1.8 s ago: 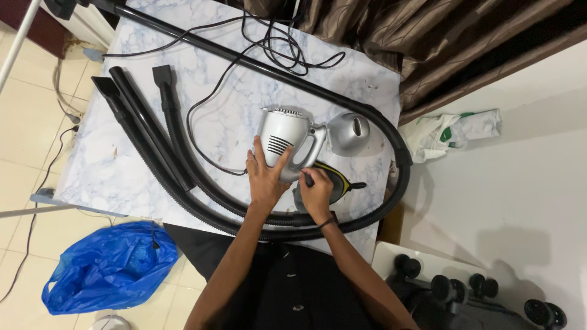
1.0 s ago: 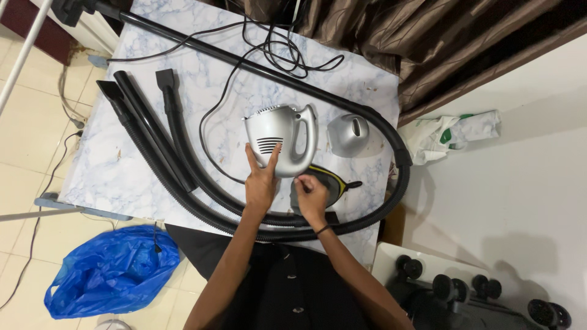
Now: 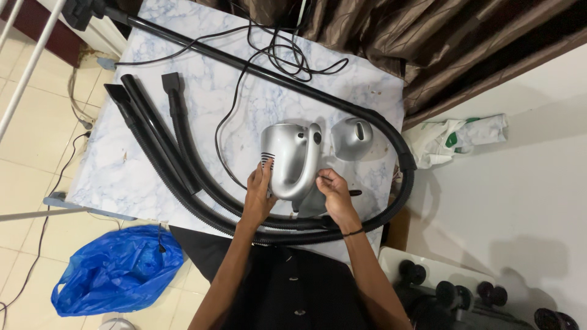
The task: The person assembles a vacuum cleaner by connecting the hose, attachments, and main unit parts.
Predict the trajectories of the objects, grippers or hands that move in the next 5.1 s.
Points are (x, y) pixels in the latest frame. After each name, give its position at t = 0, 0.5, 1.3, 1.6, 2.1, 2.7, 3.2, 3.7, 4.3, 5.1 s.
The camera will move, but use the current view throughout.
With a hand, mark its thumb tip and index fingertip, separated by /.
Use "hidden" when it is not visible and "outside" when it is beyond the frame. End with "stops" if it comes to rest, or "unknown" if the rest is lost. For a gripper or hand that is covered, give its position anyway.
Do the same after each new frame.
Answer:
gray cloth with yellow trim: (315, 198) (304, 204) (306, 191) (307, 190) (307, 183) (310, 176) (310, 183) (311, 174) (314, 165) (313, 167)
left hand: (279, 197)/(269, 160) (277, 196)/(266, 158) (291, 201)/(279, 170) (290, 200)/(278, 172) (292, 194)/(275, 166) (295, 197)/(280, 178) (295, 198)/(279, 180) (294, 198)/(279, 178) (294, 199)/(279, 180) (295, 198)/(278, 175)
right hand: (316, 178)/(315, 175) (297, 179)/(297, 179) (301, 162)/(303, 157) (295, 170)/(297, 164) (298, 159)/(299, 153) (294, 143)/(296, 138) (306, 147)/(307, 144) (311, 136)/(312, 132) (305, 128)/(302, 126) (307, 126)/(307, 124)

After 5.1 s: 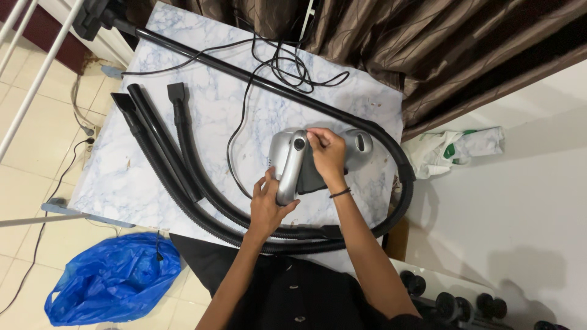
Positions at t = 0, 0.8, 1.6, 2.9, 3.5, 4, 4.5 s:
silver vacuum cleaner main unit: (290, 162) (287, 160) (292, 160) (297, 145) stops
gray cloth with yellow trim: (315, 174) (323, 173) (307, 200) (309, 175) (307, 176) (305, 188) (316, 171)
left hand: (296, 204)/(279, 181) (294, 203)/(279, 179) (287, 207)/(280, 179) (289, 187)/(284, 149) stops
right hand: (309, 134)/(308, 131) (296, 169)/(292, 163) (295, 184)/(289, 180) (310, 142)/(311, 140) (311, 144)/(312, 141) (299, 167)/(300, 162) (321, 140)/(323, 135)

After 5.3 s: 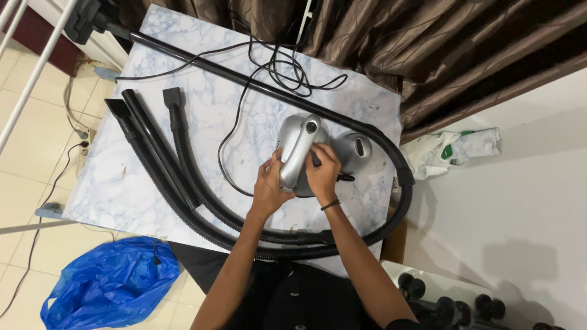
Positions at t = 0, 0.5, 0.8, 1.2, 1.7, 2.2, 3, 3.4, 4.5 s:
silver vacuum cleaner main unit: (298, 148) (290, 145) (282, 145) (282, 145) (281, 144) (289, 146) (295, 150) stops
gray cloth with yellow trim: (312, 179) (306, 176) (301, 176) (302, 171) (302, 168) (307, 174) (310, 178) (302, 194) (293, 196)
left hand: (295, 196)/(279, 150) (285, 179)/(269, 148) (277, 177)/(266, 155) (280, 179)/(266, 148) (278, 177)/(267, 156) (283, 182)/(268, 145) (287, 186)/(276, 148) (285, 185)/(274, 147) (283, 184)/(275, 154)
right hand: (308, 153)/(310, 145) (296, 149)/(295, 143) (284, 144)/(283, 139) (283, 140)/(282, 135) (290, 135)/(288, 129) (293, 153)/(287, 148) (307, 151)/(305, 146) (294, 172)/(292, 166) (288, 170)/(285, 165)

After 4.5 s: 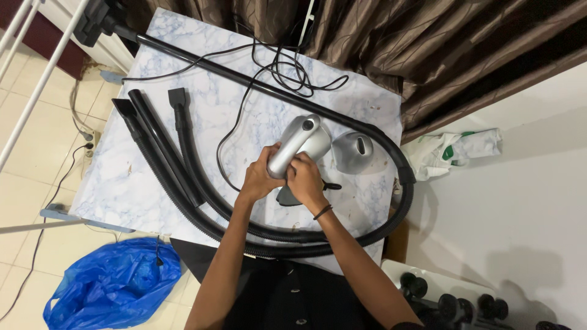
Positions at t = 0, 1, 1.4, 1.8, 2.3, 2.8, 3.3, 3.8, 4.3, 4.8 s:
gray cloth with yellow trim: (295, 192) (298, 193) (306, 186) (310, 181) (314, 177) (311, 179) (314, 186) (314, 179) stops
left hand: (285, 181)/(278, 151) (286, 185)/(282, 153) (288, 184)/(282, 155) (288, 185)/(283, 156) (289, 183)/(282, 157) (289, 184)/(283, 157) (289, 183)/(282, 156) (288, 183)/(281, 155) (288, 185)/(284, 160) (289, 185)/(284, 161)
right hand: (290, 167)/(288, 162) (298, 169)/(296, 165) (303, 165)/(304, 158) (314, 149)/(317, 144) (318, 147)/(321, 141) (312, 156)/(313, 152) (300, 171)/(299, 164) (315, 153)/(317, 148) (325, 144)/(327, 139) (326, 142)/(329, 139)

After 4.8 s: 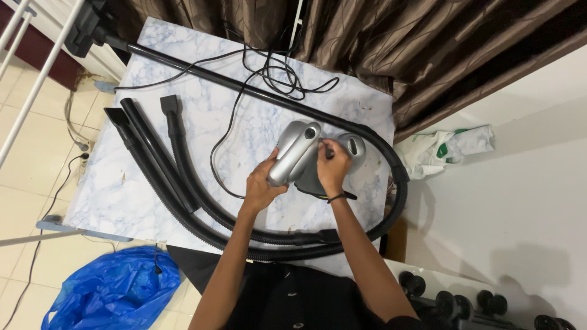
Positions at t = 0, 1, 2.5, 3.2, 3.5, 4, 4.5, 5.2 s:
silver vacuum cleaner main unit: (295, 151) (295, 152) (273, 162) (264, 164) (265, 164) (263, 163) (259, 159) (262, 157)
left hand: (285, 187)/(280, 164) (286, 186)/(279, 162) (263, 186)/(250, 164) (253, 184)/(234, 167) (249, 185)/(228, 167) (244, 181)/(223, 173) (279, 190)/(242, 161) (279, 189)/(244, 157)
right hand: (321, 144)/(324, 141) (319, 149)/(323, 146) (303, 152)/(306, 149) (288, 150)/(290, 144) (279, 170)/(279, 165) (281, 166)/(284, 161) (278, 168)/(281, 162) (289, 163)/(293, 159)

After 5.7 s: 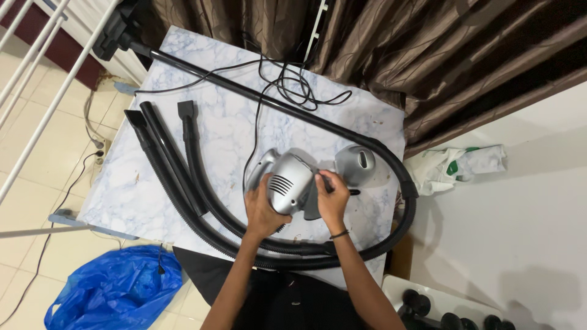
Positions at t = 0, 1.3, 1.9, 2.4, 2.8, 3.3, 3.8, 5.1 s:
gray cloth with yellow trim: (316, 197) (321, 207) (319, 206) (324, 205) (318, 206) (318, 208) (317, 212) (319, 208)
right hand: (317, 176)/(321, 172) (322, 194)/(325, 191) (324, 189)/(327, 189) (337, 190)/(340, 187) (326, 188)/(328, 183) (324, 187)/(327, 182) (323, 196)/(324, 192) (328, 189)/(330, 186)

